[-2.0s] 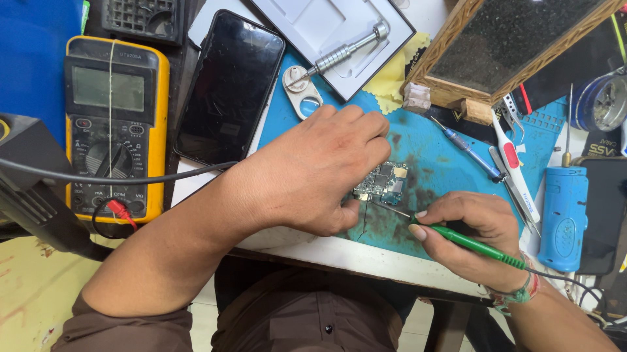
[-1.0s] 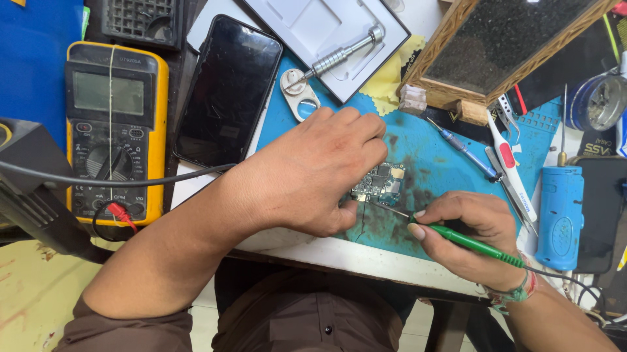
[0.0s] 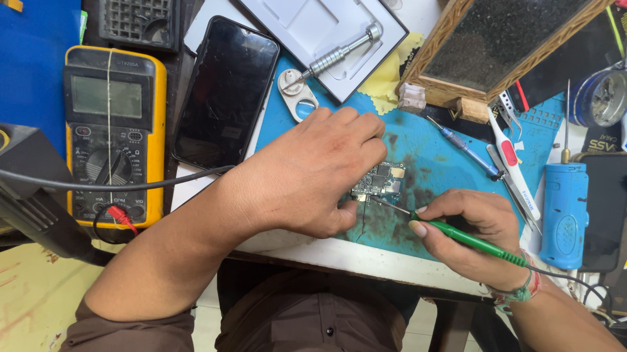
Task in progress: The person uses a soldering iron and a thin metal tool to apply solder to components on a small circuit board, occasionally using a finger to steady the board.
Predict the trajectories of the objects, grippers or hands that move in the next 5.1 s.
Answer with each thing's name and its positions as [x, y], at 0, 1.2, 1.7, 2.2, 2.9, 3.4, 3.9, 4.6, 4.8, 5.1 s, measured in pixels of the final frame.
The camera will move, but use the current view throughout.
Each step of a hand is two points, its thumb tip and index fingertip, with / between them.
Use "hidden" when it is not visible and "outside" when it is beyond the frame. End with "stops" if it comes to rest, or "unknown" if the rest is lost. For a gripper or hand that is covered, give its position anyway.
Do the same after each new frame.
green-handled soldering iron: [458, 235] [499, 193] [482, 235] [469, 249] stops
left hand: [346, 205]/[364, 162] [348, 208]/[367, 165] [358, 226]/[380, 175] [359, 221]/[377, 173] [355, 217]/[374, 170] stops
right hand: [418, 226]/[426, 218] [463, 191]/[461, 187] [439, 225]/[447, 224] [423, 233]/[434, 232] stops

